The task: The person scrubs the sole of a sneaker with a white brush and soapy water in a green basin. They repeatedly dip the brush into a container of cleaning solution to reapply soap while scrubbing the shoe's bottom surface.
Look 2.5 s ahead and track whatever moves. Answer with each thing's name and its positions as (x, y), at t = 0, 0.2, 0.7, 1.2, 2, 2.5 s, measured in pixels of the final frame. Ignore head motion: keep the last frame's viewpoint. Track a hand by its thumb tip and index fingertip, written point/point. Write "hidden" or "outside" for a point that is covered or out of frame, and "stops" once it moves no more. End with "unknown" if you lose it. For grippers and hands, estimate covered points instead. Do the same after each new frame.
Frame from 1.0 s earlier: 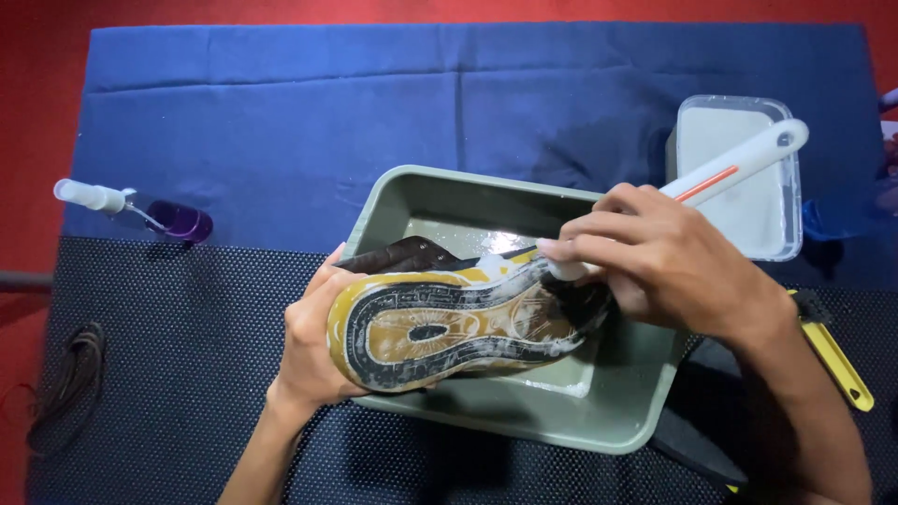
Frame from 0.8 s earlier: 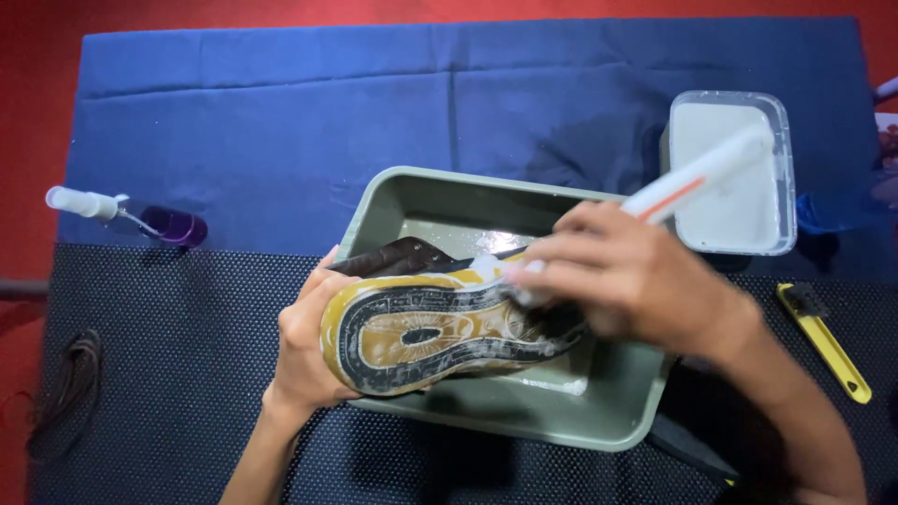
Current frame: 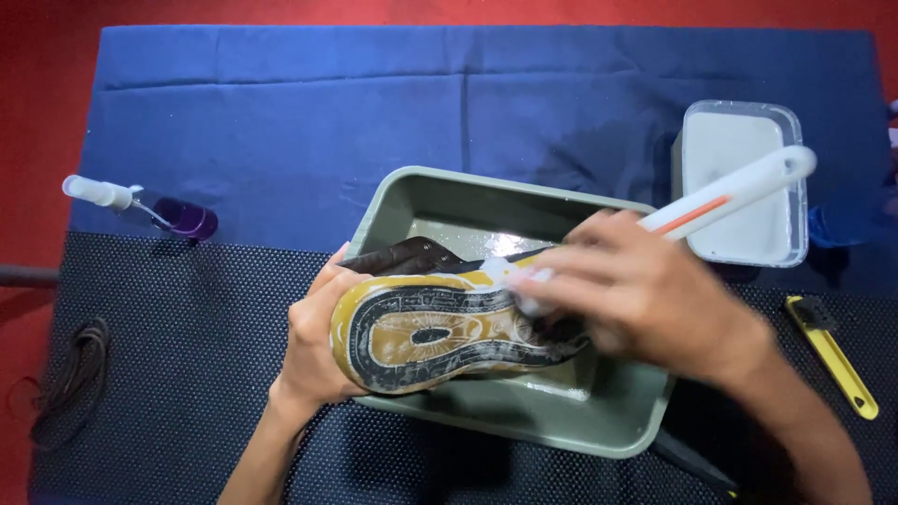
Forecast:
white brush with orange stripe: (669, 224) (682, 190) (658, 215) (684, 194) (682, 186) (660, 217)
right hand: (572, 278)/(519, 270) (583, 263)/(531, 251) (591, 274)/(528, 270) (606, 258)/(556, 249) (598, 256)/(549, 251) (578, 287)/(522, 281)

